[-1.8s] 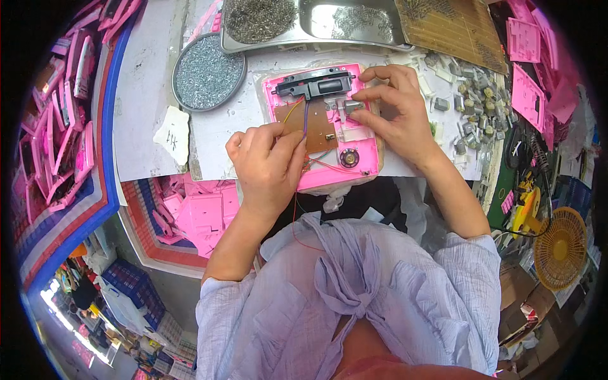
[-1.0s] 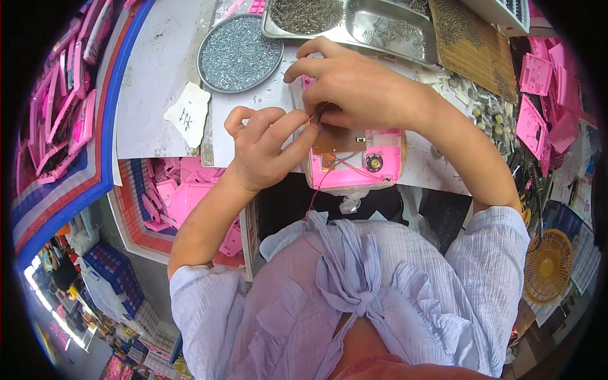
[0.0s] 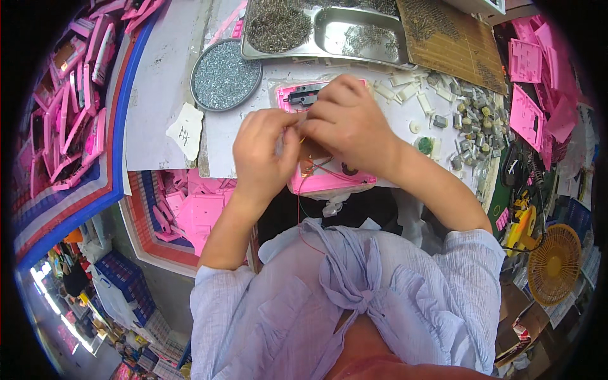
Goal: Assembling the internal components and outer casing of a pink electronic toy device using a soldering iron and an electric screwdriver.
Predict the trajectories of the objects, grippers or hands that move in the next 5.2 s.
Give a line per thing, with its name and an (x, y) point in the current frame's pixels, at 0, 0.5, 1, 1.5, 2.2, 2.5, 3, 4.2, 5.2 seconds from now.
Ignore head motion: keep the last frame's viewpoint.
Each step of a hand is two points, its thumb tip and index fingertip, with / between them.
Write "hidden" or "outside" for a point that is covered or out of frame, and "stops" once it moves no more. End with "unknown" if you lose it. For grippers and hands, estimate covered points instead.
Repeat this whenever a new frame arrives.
black soldering iron: hidden hidden hidden hidden hidden hidden (526, 205) (419, 176) (413, 177)
yellow and blue wire pair: (302, 133) (341, 116) (357, 116) (357, 117) (354, 124) (352, 120) hidden (358, 122) (359, 123)
left hand: (291, 127)/(294, 118) (322, 133)/(328, 115) (345, 122)/(351, 110) (347, 121)/(349, 114) (345, 125)/(344, 122) (344, 122)/(340, 119) (351, 128)/(351, 120) stops
right hand: (316, 140)/(312, 131) (357, 124)/(358, 116) (365, 119)/(366, 110) (365, 132)/(365, 121) (360, 127)/(379, 103) (356, 124)/(377, 95) (537, 207)/(532, 208) (402, 175)/(414, 158) (397, 177)/(410, 163)

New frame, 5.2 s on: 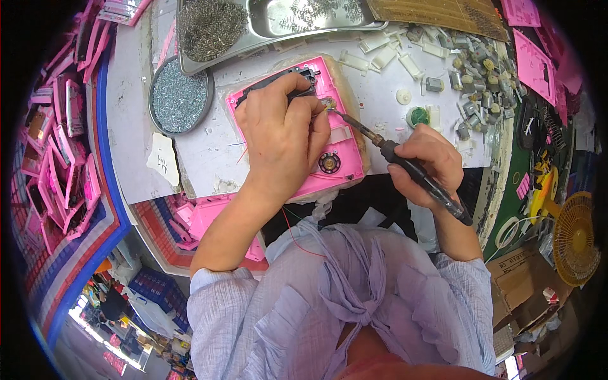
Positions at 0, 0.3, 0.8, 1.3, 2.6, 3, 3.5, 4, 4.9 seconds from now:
black soldering iron: (407, 164) (415, 167) (420, 156) (408, 150) (422, 150) (411, 136) (311, 87) (310, 104) (379, 150)
yellow and blue wire pair: (328, 110) hidden hidden hidden (292, 118) stops
red and blue wire pair: hidden hidden hidden hidden hidden (268, 108) (285, 115) (286, 111) (285, 107)
left hand: (319, 115)/(318, 105) (319, 115)/(318, 105) (315, 116)/(314, 106) (320, 114)/(315, 103) (291, 125)/(266, 101) (268, 120)/(261, 113) (287, 120)/(287, 109) (279, 118)/(277, 115) (282, 114)/(273, 113)
right hand: (389, 165)/(400, 148) (396, 167)/(409, 150) (400, 157)/(414, 137) (389, 152)/(402, 131) (405, 153)/(419, 132) (396, 142)/(411, 110) (293, 114)/(277, 61) (307, 118)/(281, 86) (366, 148)/(367, 131)

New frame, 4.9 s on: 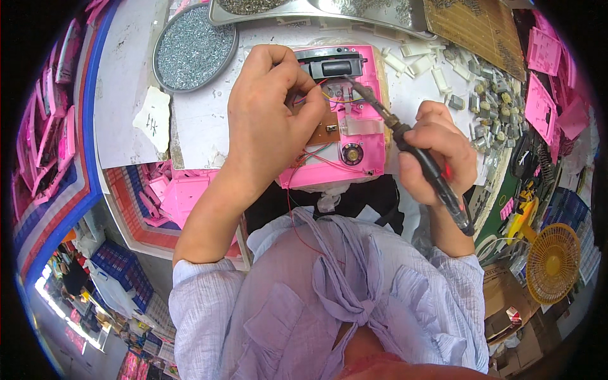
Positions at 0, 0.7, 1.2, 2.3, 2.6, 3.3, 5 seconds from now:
black soldering iron: (415, 152) (399, 150) (410, 149) (401, 140) (417, 152) (439, 152) (430, 142)
red and blue wire pair: (318, 85) (318, 85) (319, 84) (308, 95) (306, 95) (310, 91) hidden
thin white speaker wires: (319, 150) (319, 150) (319, 150) (319, 150) (319, 150) (319, 150) (348, 120)
left hand: (313, 92)/(304, 89) (311, 90)/(305, 87) (311, 90)/(305, 87) (315, 91)/(306, 89) (316, 89)/(306, 89) (311, 91)/(303, 83) (337, 127)/(341, 119)
right hand: (398, 147)/(412, 131) (379, 143)/(384, 130) (392, 143)/(400, 129) (384, 133)/(387, 117) (398, 148)/(410, 131) (425, 150)/(441, 134) (399, 146)/(421, 115)

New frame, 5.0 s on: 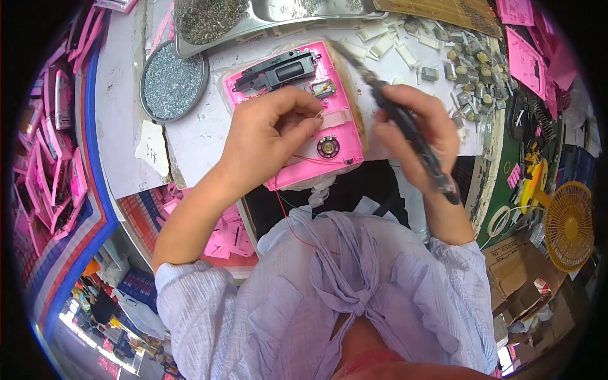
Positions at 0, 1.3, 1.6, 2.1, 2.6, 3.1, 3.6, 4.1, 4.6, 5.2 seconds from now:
black soldering iron: (399, 119) (408, 162) (407, 159) (428, 153) (413, 164) (415, 164) (414, 165) (413, 163) (428, 167) (453, 175)
thin white speaker wires: (318, 116) (321, 138) (322, 138) (320, 138) (325, 139) (329, 139) (330, 139) hidden hidden hidden
left hand: (310, 125)/(313, 117) (310, 140)/(314, 129) (311, 141)/(315, 130) (309, 141)/(314, 130) (312, 144)/(317, 135) (315, 145)/(321, 135) (315, 147)/(320, 137) (316, 146)/(317, 141) (315, 146)/(319, 140) (315, 140)/(317, 134)
right hand: (370, 130)/(381, 95) (389, 167)/(384, 149) (385, 161)/(378, 145) (416, 159)/(417, 135) (397, 170)/(396, 149) (399, 169)/(397, 150) (395, 170)/(391, 150) (388, 162)/(385, 145) (401, 164)/(401, 147) (443, 174)/(445, 153)

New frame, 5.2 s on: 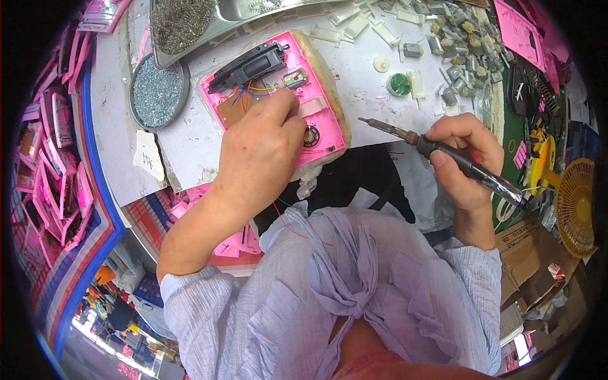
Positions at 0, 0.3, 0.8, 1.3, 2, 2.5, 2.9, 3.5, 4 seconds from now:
black soldering iron: (444, 154) (443, 150) (554, 168) (552, 121) hidden hidden hidden hidden hidden
pink back cover: (519, 33) (519, 33) (519, 33) (519, 33) (519, 33) (519, 33) (519, 33) (516, 30) (533, 25)
thin white speaker wires: hidden (303, 128) hidden hidden (285, 126) (284, 127) stops
left hand: (295, 132)/(296, 126) (293, 140)/(297, 127) (299, 148)/(307, 133) (305, 148)/(294, 126) (276, 143)/(277, 119) (278, 112)/(279, 88) (279, 109)/(272, 85) (270, 95)/(279, 78) (273, 88)/(293, 69)
right hand: (432, 154)/(432, 131) (438, 151)/(438, 125) (558, 163)/(560, 155) (556, 115)/(554, 112) (306, 79)/(323, 70) (307, 75)/(321, 67) (298, 107)/(305, 98) (499, 9)/(506, 5) unknown

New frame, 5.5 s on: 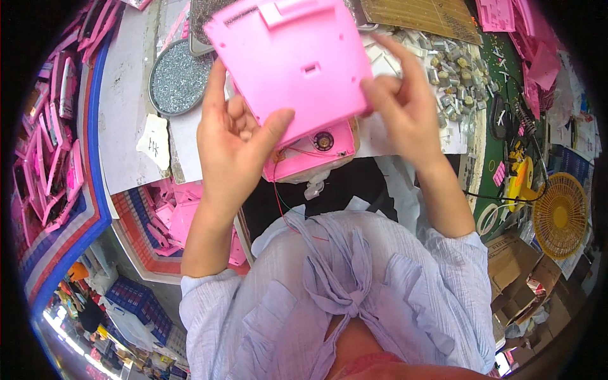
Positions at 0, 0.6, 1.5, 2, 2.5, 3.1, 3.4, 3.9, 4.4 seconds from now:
pink back cover: (293, 68) (293, 112) (301, 115) stops
pinch of small screws: hidden hidden hidden hidden (181, 86) (208, 90) (254, 98) (244, 98) (310, 55)
pinch of small screws: hidden hidden hidden hidden (187, 70) (304, 9) (357, 59) (350, 73) (373, 85)
left hand: (284, 110)/(243, 63) (273, 149)/(238, 109) (289, 188)/(262, 131) (240, 157)/(231, 121) (182, 89)/(178, 90) (208, 95)/(207, 90) (249, 106)/(248, 98) (244, 106)/(241, 96) (301, 56)/(298, 52)
right hand: (366, 91)/(370, 46) (338, 132)/(326, 97) (347, 133)/(323, 98) (359, 136)/(332, 99) (199, 69)/(202, 62) (309, 15)/(308, 14) (360, 61)/(359, 56) (352, 79)/(352, 70) (376, 91)/(377, 81)

